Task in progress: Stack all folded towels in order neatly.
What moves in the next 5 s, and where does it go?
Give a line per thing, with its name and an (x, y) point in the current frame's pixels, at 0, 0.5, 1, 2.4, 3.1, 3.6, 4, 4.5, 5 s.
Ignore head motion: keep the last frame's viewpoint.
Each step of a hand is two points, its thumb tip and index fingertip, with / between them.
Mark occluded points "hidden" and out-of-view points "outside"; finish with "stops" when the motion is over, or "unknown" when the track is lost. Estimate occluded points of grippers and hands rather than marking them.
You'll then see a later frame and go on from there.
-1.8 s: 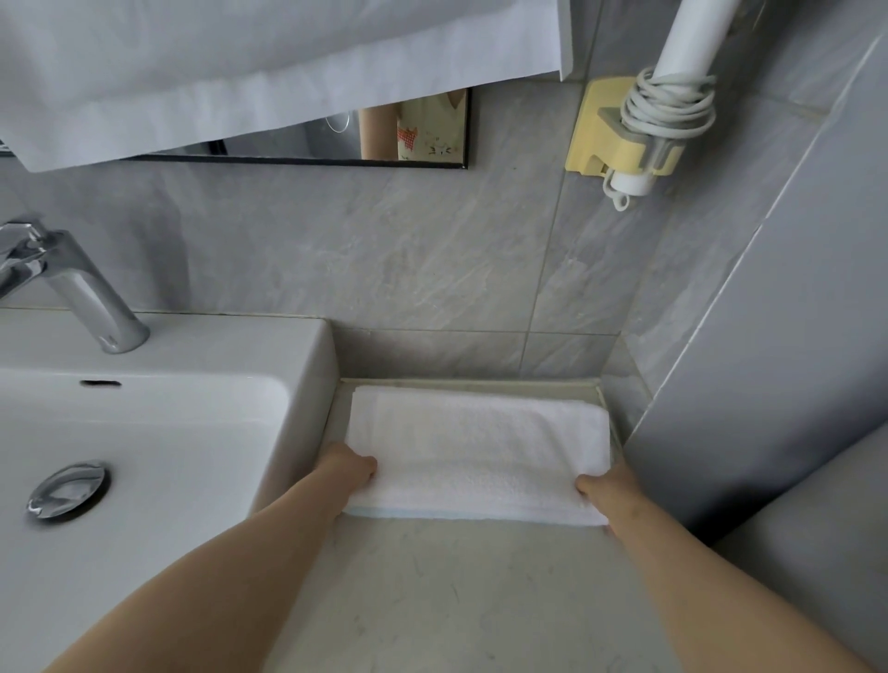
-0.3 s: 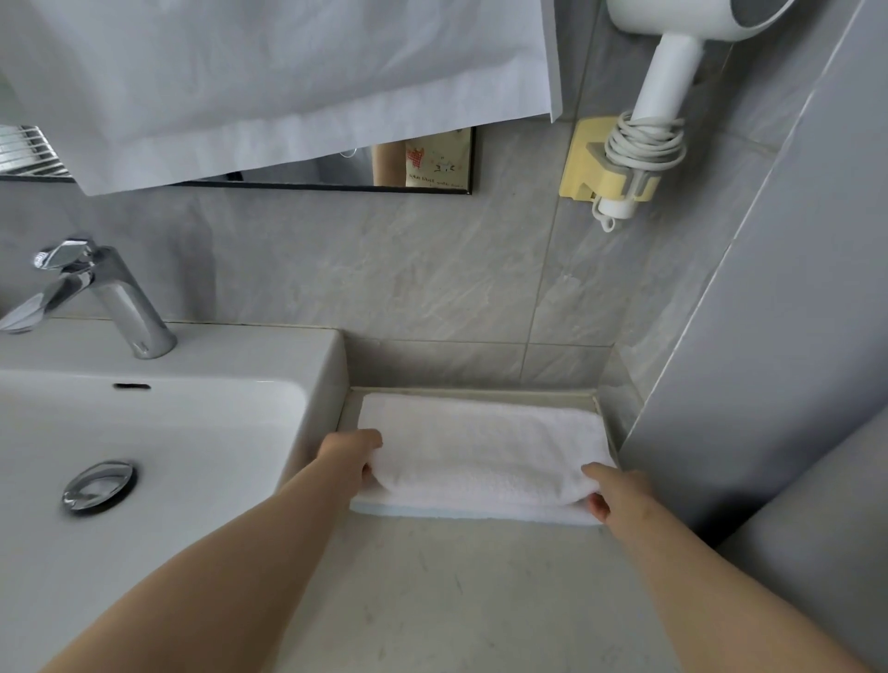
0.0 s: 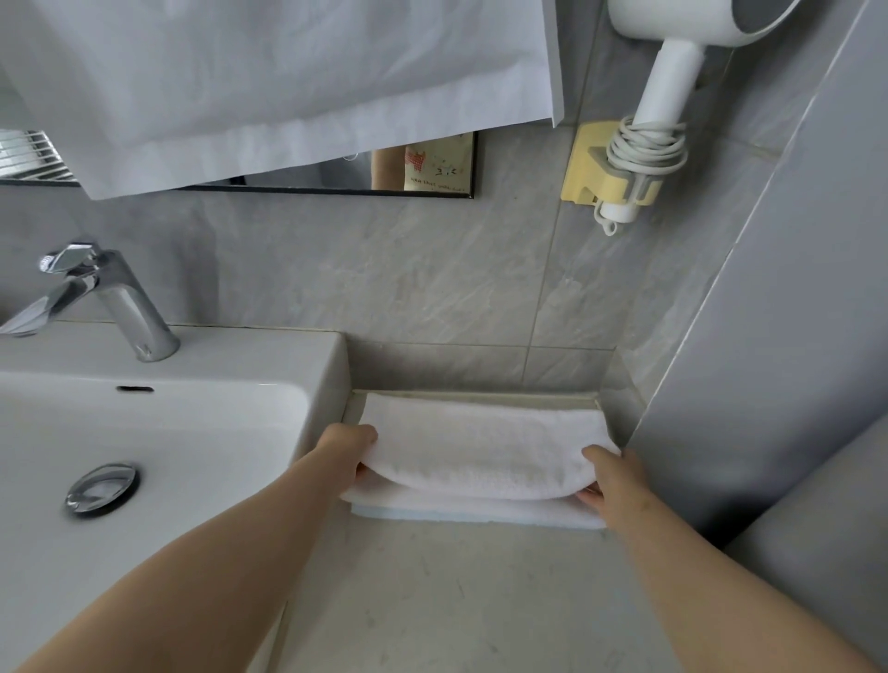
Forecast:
thick white folded towel: (486, 448) (452, 410) (268, 402) outside outside outside outside outside outside
left hand: (375, 436)/(369, 441) (318, 372)/(323, 376) outside outside outside outside outside outside outside
right hand: (581, 453)/(590, 445) (550, 376)/(553, 358) (297, 345)/(311, 323) outside outside outside outside outside outside

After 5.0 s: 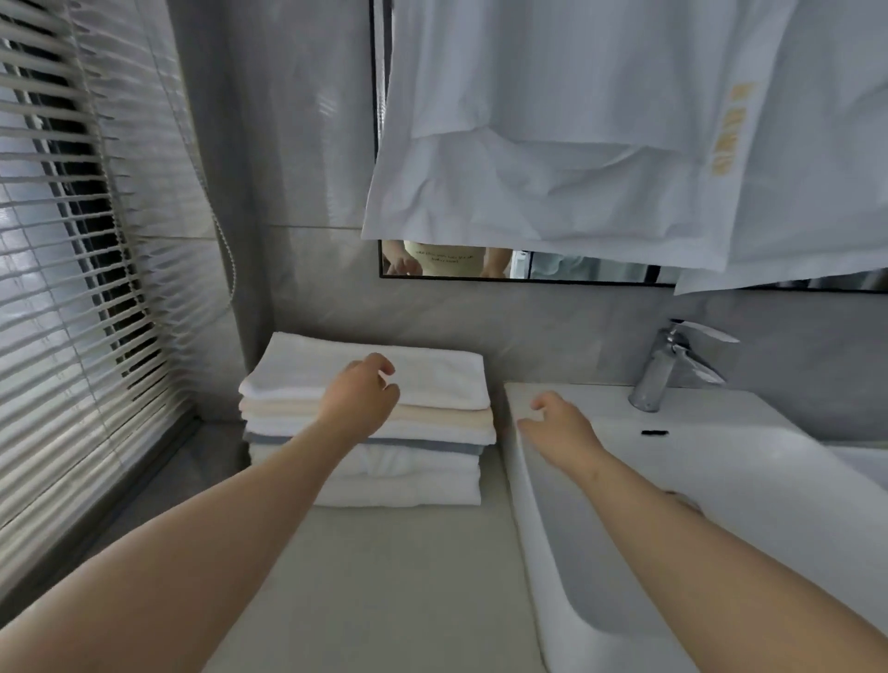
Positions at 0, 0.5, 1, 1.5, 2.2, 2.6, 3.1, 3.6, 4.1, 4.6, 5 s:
thin white folded towel: outside outside outside outside outside outside outside outside outside (795, 474) (654, 551)
left hand: (391, 379)/(389, 364) (791, 518)/(776, 496) outside outside (874, 513)/(830, 496) (848, 504)/(814, 490) (843, 467)/(817, 483) (837, 472)/(811, 477) (868, 431)/(860, 435) (825, 488)/(814, 492) (711, 670)/outside
right hand: (519, 417)/(529, 403) outside outside outside outside outside outside outside outside outside (872, 484)/(847, 465)

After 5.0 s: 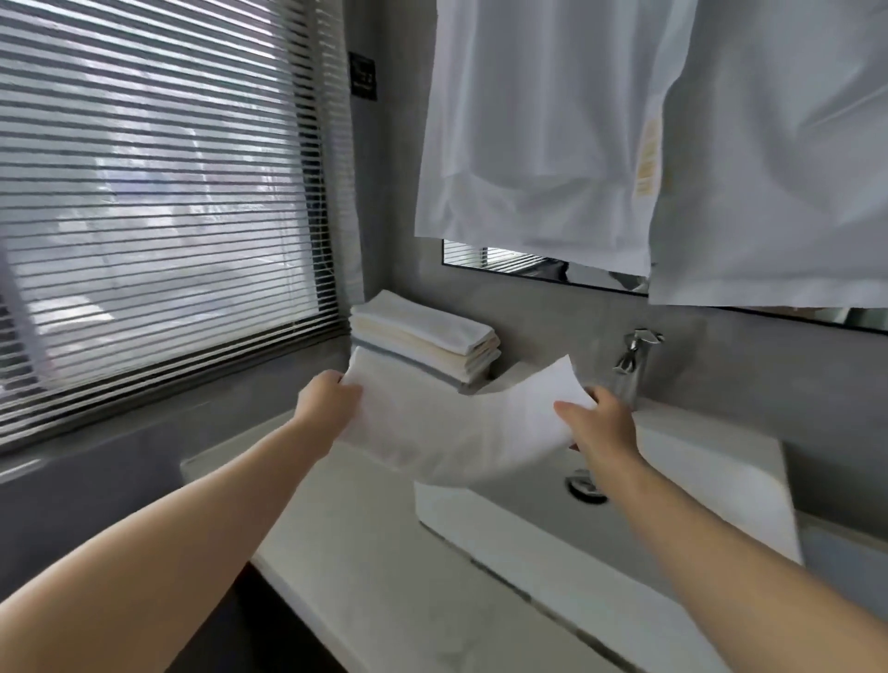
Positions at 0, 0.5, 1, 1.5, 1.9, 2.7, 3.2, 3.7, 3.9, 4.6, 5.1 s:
thin white folded towel: (465, 433) (390, 381) (407, 321) (431, 312) (440, 325) (433, 314) stops
left hand: (350, 387)/(354, 398) (280, 340)/(283, 349) (317, 281)/(318, 285) (362, 274)/(362, 276) (367, 296)/(369, 297) (429, 318)/(441, 309) (611, 466)/(635, 453) outside outside outside (846, 585)/(795, 552)
right hand: (557, 403)/(561, 395) (454, 352)/(459, 352) (455, 298)/(460, 296) (464, 302)/(468, 302) (463, 325)/(465, 327) (464, 344)/(485, 334) (656, 512)/(692, 504) outside outside outside outside

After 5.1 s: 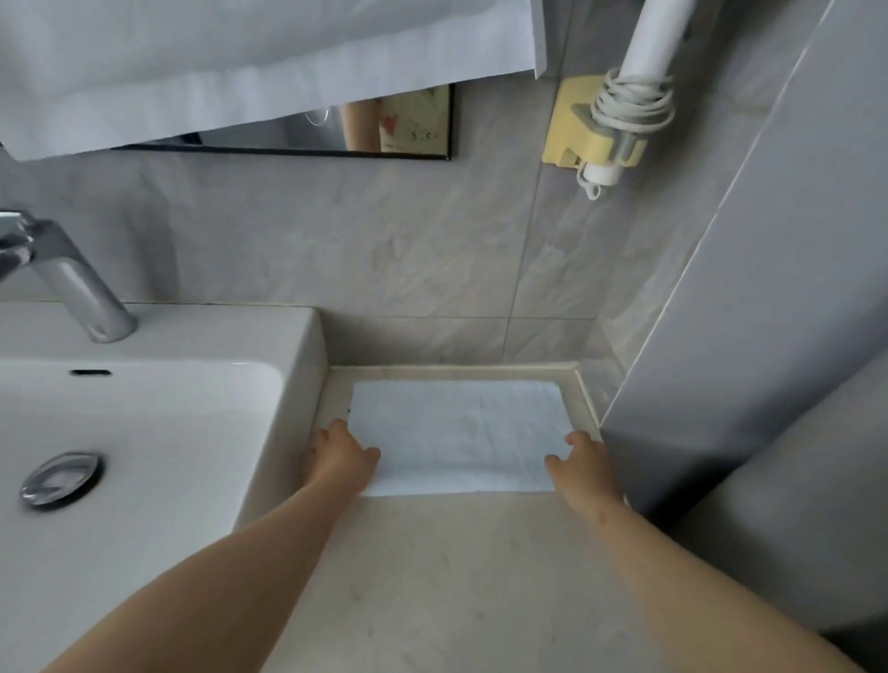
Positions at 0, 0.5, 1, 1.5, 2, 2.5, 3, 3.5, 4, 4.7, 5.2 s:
light blue folded towel: (458, 436) (457, 443) (412, 437) (50, 512) outside outside outside outside outside outside outside
left hand: (370, 445)/(340, 427) (373, 436)/(352, 443) (315, 395)/(306, 392) outside unknown
right hand: (549, 454)/(567, 435) (532, 463)/(547, 453) (486, 386)/(481, 396) (131, 416)/(136, 434) outside outside outside outside outside outside outside

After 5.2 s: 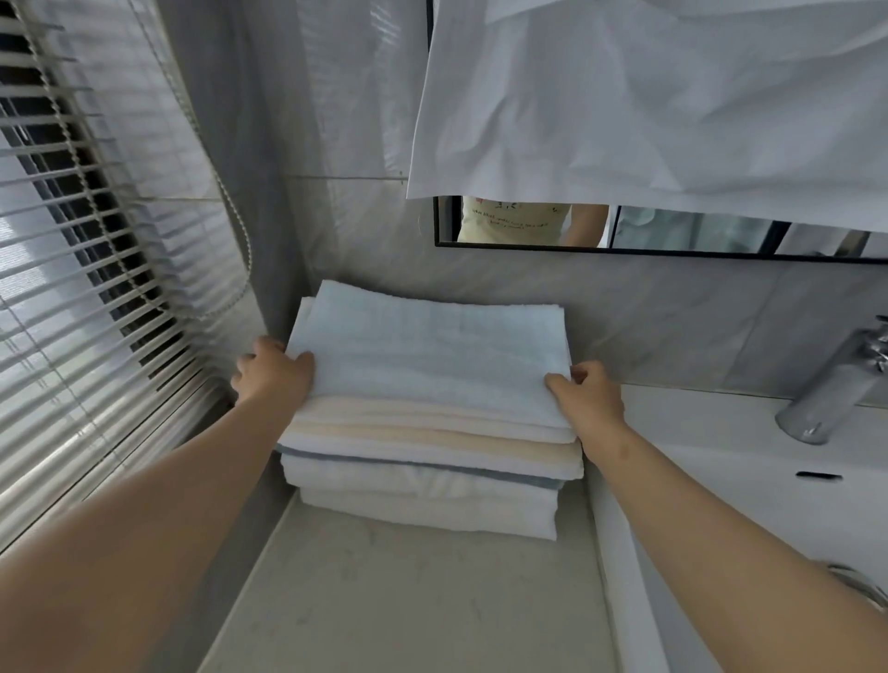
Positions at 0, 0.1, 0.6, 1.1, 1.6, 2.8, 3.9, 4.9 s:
left hand: (302, 357)/(277, 349) (306, 358)/(281, 356) (327, 355)/(327, 318) (486, 397)/(486, 380) (548, 367)/(540, 353) (311, 362)/(306, 324) (334, 346)/(333, 334) (551, 416)/(549, 365)
right hand: (548, 375)/(560, 373) (545, 376)/(562, 376) (555, 388)/(554, 410) (573, 415)/(560, 428) (585, 402)/(570, 402) (544, 345)/(550, 339) (542, 338)/(545, 341) (583, 390)/(573, 390)

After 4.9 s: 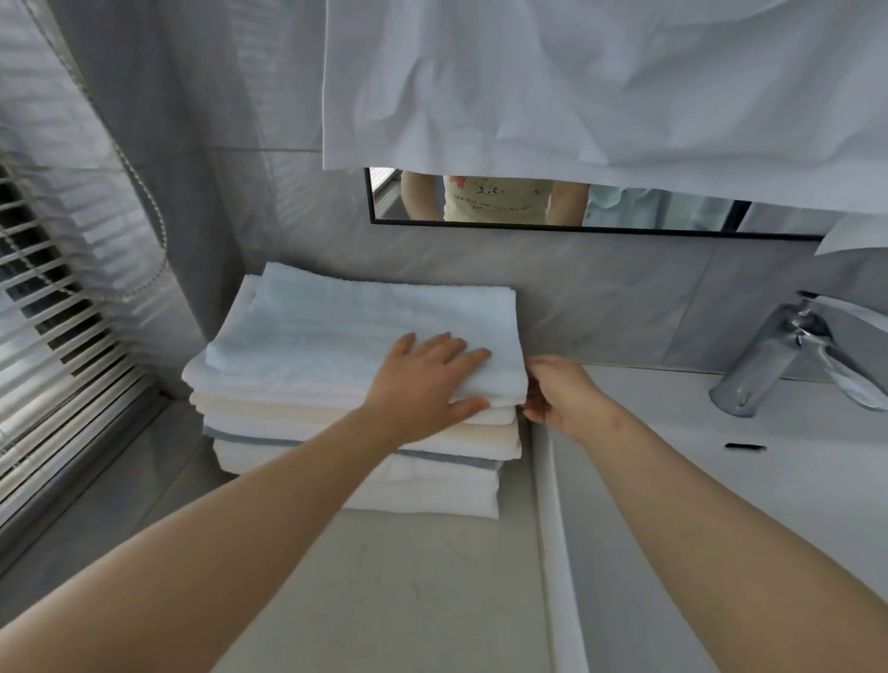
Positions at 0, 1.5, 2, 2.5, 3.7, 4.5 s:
thick white folded towel: (340, 400) (340, 400) (340, 400) (340, 400) (340, 400) (365, 419)
thin white folded towel: (340, 389) (368, 368) (350, 379) (356, 392) (372, 393) (369, 403)
left hand: (483, 395)/(485, 344) (302, 353)/(338, 311) (268, 354)/(181, 329) (243, 321)/(173, 308) (214, 323)/(184, 334) (231, 344)/(197, 360)
right hand: (520, 369)/(510, 369) (481, 370)/(480, 372) (483, 377)/(492, 378) (476, 367)/(481, 370) (487, 357)/(488, 354) (489, 358)/(497, 373)

